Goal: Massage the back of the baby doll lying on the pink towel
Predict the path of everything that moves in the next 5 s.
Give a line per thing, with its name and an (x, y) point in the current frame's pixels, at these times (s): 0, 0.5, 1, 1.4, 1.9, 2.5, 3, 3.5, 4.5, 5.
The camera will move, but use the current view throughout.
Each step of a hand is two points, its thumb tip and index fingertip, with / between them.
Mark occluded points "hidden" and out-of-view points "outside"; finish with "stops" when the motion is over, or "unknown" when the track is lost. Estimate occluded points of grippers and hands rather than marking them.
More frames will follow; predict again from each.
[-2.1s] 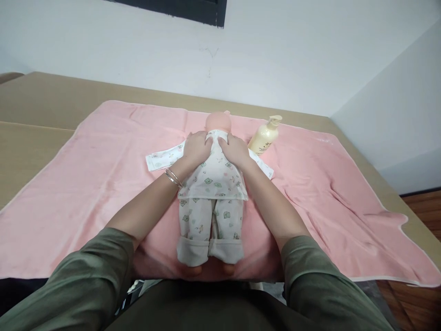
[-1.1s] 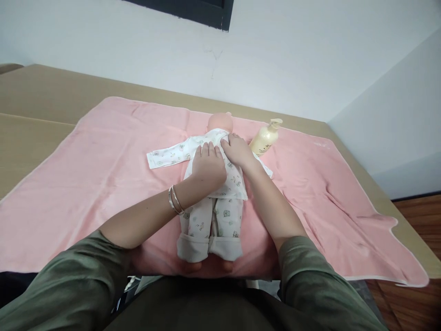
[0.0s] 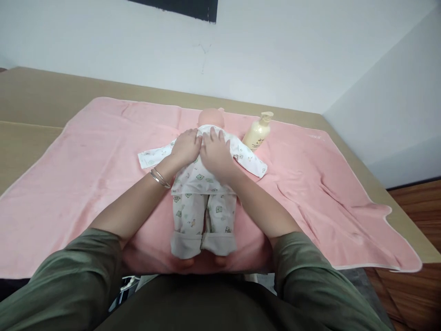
left hand: (199, 135)/(200, 134) (200, 133)/(202, 131) (205, 140)/(207, 140) (198, 131)/(202, 138) (200, 132)/(203, 136) (202, 139)/(201, 142) (201, 133)/(201, 137) (200, 131)/(204, 136) (207, 141)/(205, 136) (201, 130)/(202, 136)
right hand: (204, 146)/(203, 133) (210, 149)/(212, 138) (211, 138)/(221, 132) (207, 145)/(209, 143) (208, 136)/(217, 134) (209, 135)/(216, 135) (209, 142)/(215, 133) (209, 143)/(214, 134) (209, 134)/(215, 130) (209, 148)/(213, 136)

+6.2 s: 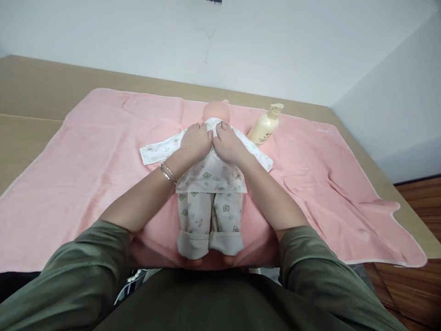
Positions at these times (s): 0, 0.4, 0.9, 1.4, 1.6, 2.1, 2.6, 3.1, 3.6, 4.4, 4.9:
left hand: (210, 131)/(208, 131) (208, 129)/(211, 133) (208, 143)/(205, 141) (205, 128)/(208, 132) (206, 128)/(208, 132) (211, 133)/(209, 133) (212, 134)/(208, 129) (208, 127)/(206, 133) (208, 129)/(207, 131) (207, 129)/(210, 125) (209, 133)/(210, 134)
right hand: (215, 136)/(217, 125) (214, 139)/(219, 128) (219, 128)/(222, 129) (213, 137)/(218, 129) (217, 128)/(222, 127) (216, 131)/(222, 129) (217, 127)/(222, 129) (216, 133)/(222, 133) (214, 134)/(221, 128) (215, 129)/(217, 126) (218, 130)/(222, 132)

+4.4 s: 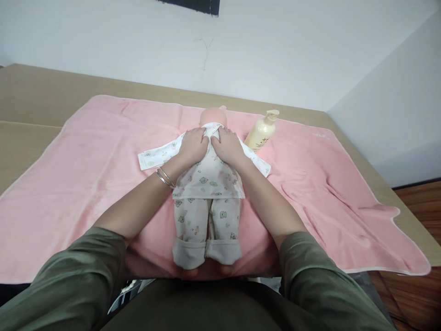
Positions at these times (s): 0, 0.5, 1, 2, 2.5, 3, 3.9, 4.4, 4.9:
left hand: (205, 135)/(208, 131) (206, 138)/(207, 140) (196, 129)/(200, 125) (233, 78)/(245, 90) (250, 92)/(267, 96) (213, 111)/(214, 109) (147, 61)/(214, 71) (128, 45)/(234, 65) (203, 112)/(241, 98)
right hand: (213, 135)/(215, 132) (215, 136)/(220, 138) (206, 137)/(207, 123) (257, 102)/(267, 80) (257, 100)/(252, 103) (256, 104)/(250, 110) (165, 141)/(175, 91) (180, 136)/(194, 63) (178, 144)/(170, 84)

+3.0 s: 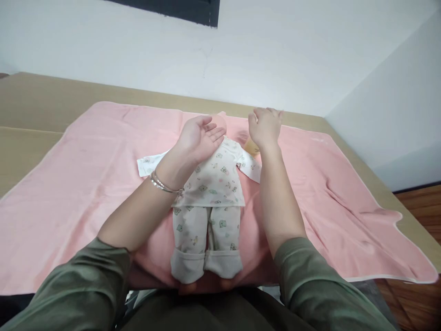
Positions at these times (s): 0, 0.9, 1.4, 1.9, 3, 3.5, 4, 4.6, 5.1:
left hand: (213, 117)/(213, 115) (150, 71)/(213, 80) (132, 58)/(233, 75) (202, 119)/(240, 105) (192, 124)/(195, 124) (195, 127)/(197, 129) (206, 130)/(208, 138) (208, 142)/(209, 143) (214, 150)/(214, 140)
right hand: (255, 110)/(249, 116) (166, 147)/(176, 98) (180, 142)/(195, 73) (179, 150)/(171, 93) (198, 169)/(191, 151) (192, 176)/(189, 150) (209, 147)/(220, 135) (212, 142)/(220, 135) (219, 138)/(222, 137)

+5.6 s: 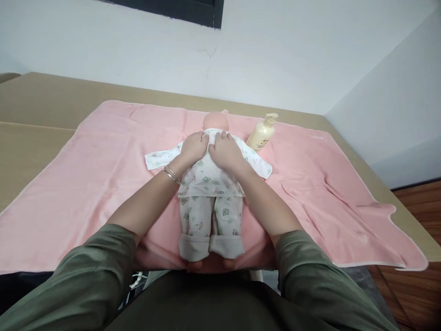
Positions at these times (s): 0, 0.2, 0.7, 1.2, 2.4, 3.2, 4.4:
left hand: (207, 133)/(209, 141) (208, 134)/(209, 140) (210, 137)/(208, 138) (207, 136)/(207, 133) (212, 139)/(205, 132) (208, 136)/(205, 137) (212, 140)/(206, 137)
right hand: (211, 144)/(217, 135) (214, 137)/(223, 136) (215, 137)/(222, 138) (216, 152)/(219, 139) (217, 141)/(221, 135) stops

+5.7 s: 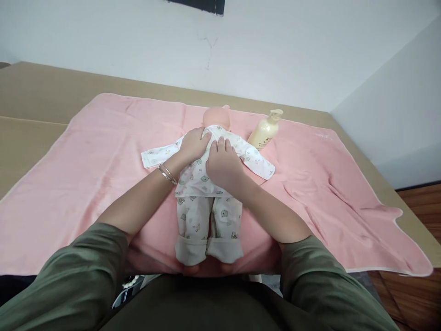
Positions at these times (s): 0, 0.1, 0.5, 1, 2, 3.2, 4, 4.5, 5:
left hand: (207, 130)/(207, 133) (208, 131)/(208, 132) (209, 132)/(206, 129) (214, 147)/(211, 135) (211, 140)/(212, 134) (205, 135)/(209, 129) stops
right hand: (211, 155)/(214, 138) (213, 146)/(217, 133) (216, 136)/(224, 127) (216, 136)/(223, 126) (220, 139)/(227, 130) (211, 141)/(215, 127) (215, 134)/(209, 123) (216, 139)/(211, 126) (248, 108)/(240, 92)

